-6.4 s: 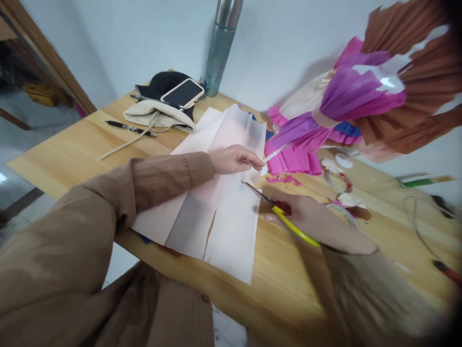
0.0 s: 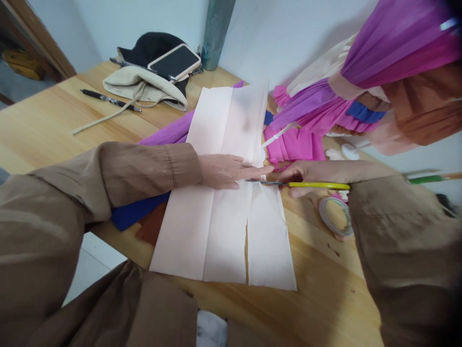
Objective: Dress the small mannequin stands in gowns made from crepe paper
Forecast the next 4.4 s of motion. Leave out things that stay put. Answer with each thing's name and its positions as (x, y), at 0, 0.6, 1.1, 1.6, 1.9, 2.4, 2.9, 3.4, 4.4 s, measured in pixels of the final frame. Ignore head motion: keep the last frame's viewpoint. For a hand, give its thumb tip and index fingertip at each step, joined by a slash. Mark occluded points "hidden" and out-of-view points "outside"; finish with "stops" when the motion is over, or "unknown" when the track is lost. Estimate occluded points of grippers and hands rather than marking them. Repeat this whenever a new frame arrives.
scissors with yellow and red handles: (296, 185) (300, 191) (312, 205) (312, 213) (318, 215) (291, 218) (295, 280) (284, 274) (272, 258)
large pale pink crepe paper sheet: (224, 188) (224, 188) (220, 187) (215, 185) (213, 187) (213, 178) (211, 172) (209, 171) (209, 167)
small pale pink crepe paper rectangle: hidden hidden (267, 238) (275, 229) (281, 232) (255, 245) (229, 231) stops
right hand: (286, 199)/(280, 200) (293, 206)/(275, 197) (287, 208)/(302, 210) (287, 212)/(294, 207) (283, 210)/(299, 196) (270, 212)/(268, 196) (315, 263)/(260, 266) (295, 250)/(253, 280) (275, 231)/(244, 266)

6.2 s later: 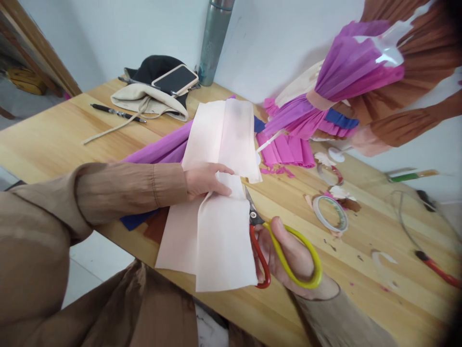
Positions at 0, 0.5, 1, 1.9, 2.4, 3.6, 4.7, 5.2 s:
scissors with yellow and red handles: (270, 238) (271, 234) (271, 234) (269, 223) (269, 226) (270, 222) (286, 228) (306, 238)
large pale pink crepe paper sheet: (209, 169) (209, 167) (209, 168) (208, 169) (208, 168) (208, 168) (214, 165) (216, 191)
small pale pink crepe paper rectangle: (225, 236) (228, 235) (224, 236) (227, 236) (224, 233) (220, 233) (220, 231) (249, 254)
left hand: (233, 195)/(236, 176) (234, 195)/(236, 176) (234, 196)/(237, 176) (234, 196)/(237, 176) (234, 196)/(237, 176) (235, 196)/(239, 178) (234, 195)/(238, 177) (253, 216)/(267, 188)
right hand: (273, 213)/(240, 250) (274, 212)/(265, 255) (280, 213)/(253, 250) (273, 199)/(266, 245) (271, 203)/(252, 229) (276, 197)/(252, 225) (267, 232)/(264, 233) (264, 227)/(264, 213)

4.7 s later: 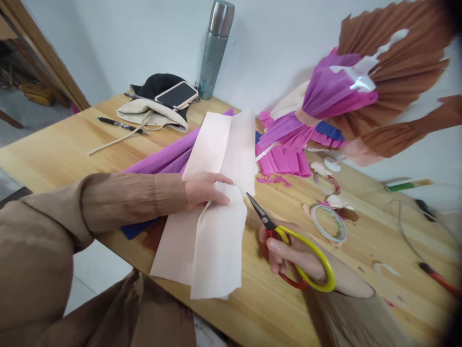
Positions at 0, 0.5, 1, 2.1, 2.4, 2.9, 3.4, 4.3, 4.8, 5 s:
scissors with yellow and red handles: (283, 238) (298, 244) (329, 251) (334, 245) (334, 245) (331, 239) (320, 233) (293, 203) stops
large pale pink crepe paper sheet: (213, 175) (214, 202) (217, 200) (190, 159) (185, 150) (201, 147) stops
small pale pink crepe paper rectangle: (219, 241) (248, 265) (274, 260) (282, 257) (281, 258) (276, 248) (265, 233) (263, 236) (272, 231) (270, 230)
left hand: (233, 205)/(236, 186) (251, 226)/(265, 198) (207, 173)/(230, 186) unknown
right hand: (264, 242)/(263, 243) (262, 236)/(262, 222) (291, 240)/(285, 216) (299, 236)/(286, 225) (300, 235)/(287, 221) (294, 227)/(285, 213) (289, 226)/(284, 216) (292, 222)/(280, 214) (292, 220)/(289, 211) (293, 218)/(289, 215)

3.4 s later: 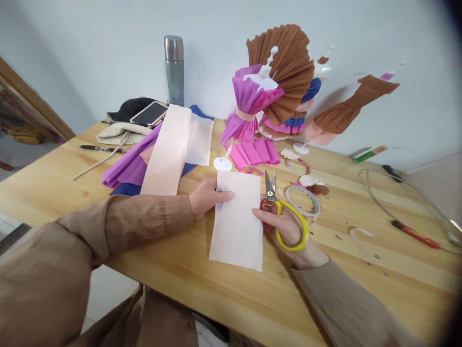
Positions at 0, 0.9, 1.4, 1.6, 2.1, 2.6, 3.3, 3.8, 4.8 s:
scissors with yellow and red handles: (279, 209) (260, 191) stops
small pale pink crepe paper rectangle: (238, 220) (235, 222) (243, 217) (242, 217) (241, 217) (245, 209) (250, 207) (246, 209) (245, 217)
left hand: (242, 197)/(239, 191) (241, 200)/(240, 193) (242, 194)/(228, 200) (242, 199)/(235, 199) (234, 196)/(232, 194) (236, 188)/(227, 193) (238, 193)/(226, 193) (240, 193)/(227, 196) (229, 188)/(231, 188)
right hand: (254, 209)/(253, 202) (254, 204)/(249, 201) (257, 204)/(257, 197) (260, 202)/(259, 200) (266, 203)/(268, 200) (263, 202)/(263, 198) (267, 201)/(267, 197) (264, 201)/(264, 198) (265, 203)/(267, 201)

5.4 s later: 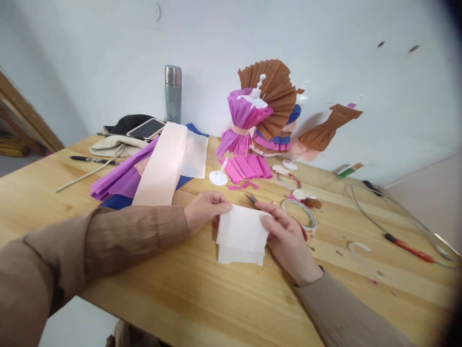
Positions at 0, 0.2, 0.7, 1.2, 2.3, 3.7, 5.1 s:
small pale pink crepe paper rectangle: (242, 234) (247, 235) (264, 251) (264, 256) (295, 283) (269, 209) (366, 271)
mannequin stand in purple gown with brown fan: (240, 130) (240, 130) (240, 130) (244, 134) (234, 199) (233, 227) (233, 227)
left hand: (239, 207)/(228, 210) (239, 206)/(228, 210) (238, 201)/(231, 197) (231, 170)/(230, 172) (254, 238)/(232, 254) (244, 182)/(241, 188) (278, 199)/(280, 191)
right hand: (265, 213)/(259, 206) (259, 215)/(258, 211) (269, 207)/(269, 220) (268, 208)/(265, 220) (271, 220)/(273, 243) (296, 201)/(295, 201) (424, 170)/(376, 222)

